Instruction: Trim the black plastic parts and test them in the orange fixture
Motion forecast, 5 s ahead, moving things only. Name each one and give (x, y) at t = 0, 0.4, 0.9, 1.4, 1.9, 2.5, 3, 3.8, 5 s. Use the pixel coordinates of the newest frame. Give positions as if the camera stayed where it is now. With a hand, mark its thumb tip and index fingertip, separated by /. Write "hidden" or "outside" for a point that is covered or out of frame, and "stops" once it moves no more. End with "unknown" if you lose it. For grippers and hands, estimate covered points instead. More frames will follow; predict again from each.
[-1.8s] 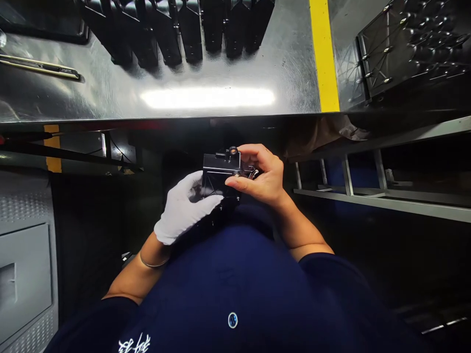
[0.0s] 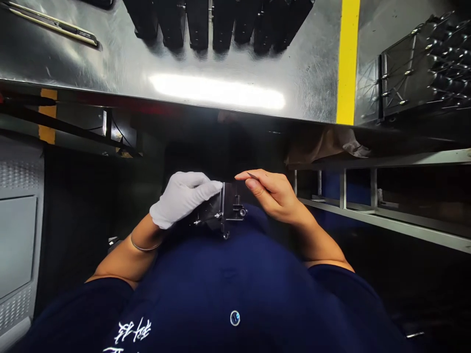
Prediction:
small trimming knife: (252, 176) (241, 191) (245, 190) (242, 196) (246, 183) (243, 184) (240, 182) (240, 185) (240, 195)
right hand: (247, 184)/(233, 179) (241, 195)/(233, 193) (250, 191)/(231, 183) (244, 199)/(229, 187) (247, 179)/(237, 179) (249, 185)/(242, 190) (246, 182)/(240, 188) (245, 186)/(239, 191) (246, 198)/(231, 184)

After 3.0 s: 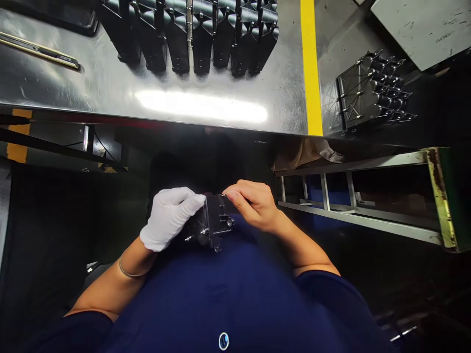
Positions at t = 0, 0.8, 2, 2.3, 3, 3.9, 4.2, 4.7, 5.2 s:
black plastic housing: (212, 221) (212, 221) (207, 223) (207, 224) (207, 222) (208, 218) (209, 218) (208, 220) (207, 212)
small trimming knife: (224, 194) (224, 197) (225, 207) (226, 209) (238, 197) (222, 201) (222, 202) (227, 215) (230, 209)
left hand: (205, 195)/(196, 212) (205, 195)/(192, 214) (203, 195)/(186, 213) (203, 196)/(188, 214) (201, 195)/(192, 211) (203, 193)/(190, 211) (204, 193)/(191, 211) (206, 191)/(190, 209) (205, 185)/(183, 206)
right hand: (230, 194)/(225, 200) (229, 198)/(224, 203) (231, 210)/(215, 196) (232, 212)/(215, 200) (239, 194)/(231, 201) (230, 203)/(227, 210) (229, 205)/(228, 211) (232, 210)/(228, 219) (236, 208)/(235, 218)

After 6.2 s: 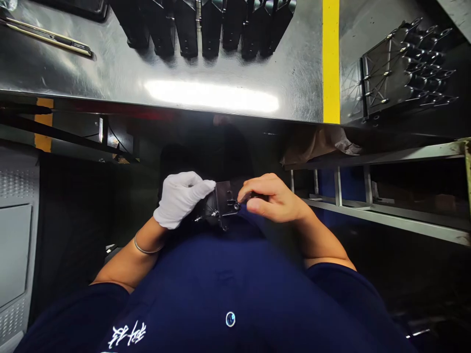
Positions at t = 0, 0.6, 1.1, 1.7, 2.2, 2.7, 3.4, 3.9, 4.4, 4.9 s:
black plastic housing: (219, 203) (216, 199) (216, 190) (219, 186) (209, 191) (209, 191) (211, 186) (222, 186) (219, 181) (217, 83)
small trimming knife: (243, 200) (236, 197) (238, 185) (239, 179) (233, 170) (230, 167) (231, 177) (245, 198) (237, 194) hidden
left hand: (217, 178)/(199, 195) (212, 173)/(192, 194) (210, 168)/(195, 189) (211, 169)/(198, 189) (211, 162)/(213, 180) (210, 162)/(214, 181) (207, 161)/(204, 184) (211, 168)/(197, 189) (208, 167)/(200, 184) (213, 68)/(216, 52)
right hand: (245, 209)/(241, 208) (227, 212)/(246, 203) (225, 203)/(241, 190) (229, 190)/(245, 187) (243, 171)/(240, 177) (238, 171)/(238, 172) (239, 180)/(237, 184) (250, 203)/(245, 214) (226, 205)/(247, 202) (235, 133)/(232, 108)

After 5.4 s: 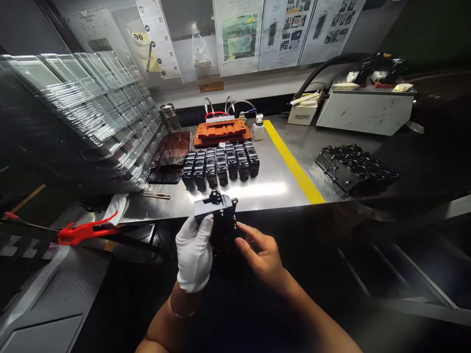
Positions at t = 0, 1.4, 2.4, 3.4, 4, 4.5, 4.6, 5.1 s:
black plastic housing: (218, 218) (214, 267) (269, 157) (261, 156) stops
small trimming knife: hidden (257, 242) (275, 161) (288, 176) (295, 185) stops
left hand: (211, 215)/(209, 205) (216, 273)/(207, 272) (223, 195)/(226, 196) (228, 194)/(229, 202) (227, 190)/(226, 198) stops
right hand: (238, 242)/(233, 225) (258, 240)/(252, 241) (273, 165)/(273, 157) (292, 181)/(289, 179) (291, 186)/(293, 186) unknown

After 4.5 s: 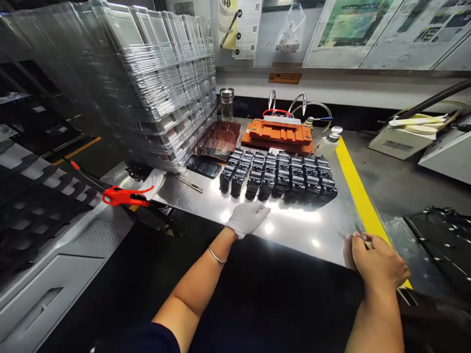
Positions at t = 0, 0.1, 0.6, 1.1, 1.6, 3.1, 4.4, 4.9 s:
small trimming knife: (362, 234) (361, 234) (360, 234) (362, 234) (362, 233) (286, 241) (283, 259) (283, 258)
left hand: (268, 209)/(263, 216) (268, 209)/(263, 216) (267, 208)/(263, 214) (267, 209)/(260, 214) (270, 209)/(263, 212) (260, 274)/(256, 254) (257, 271)/(254, 252) (258, 270)/(255, 252)

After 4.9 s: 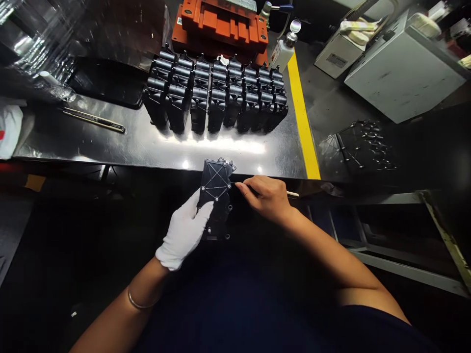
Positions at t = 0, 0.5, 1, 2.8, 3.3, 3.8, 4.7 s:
black plastic housing: (216, 199) (216, 198) (216, 199) hidden (161, 237) (152, 206) (123, 220)
small trimming knife: (237, 184) (238, 184) (234, 191) (207, 225) (231, 222) (215, 217) (203, 228)
right hand: (238, 185)/(244, 191) (238, 185)/(243, 190) (237, 193)/(239, 198) (213, 227)/(209, 224) (220, 225)/(218, 207) (208, 222)/(210, 209) (210, 234)/(207, 233)

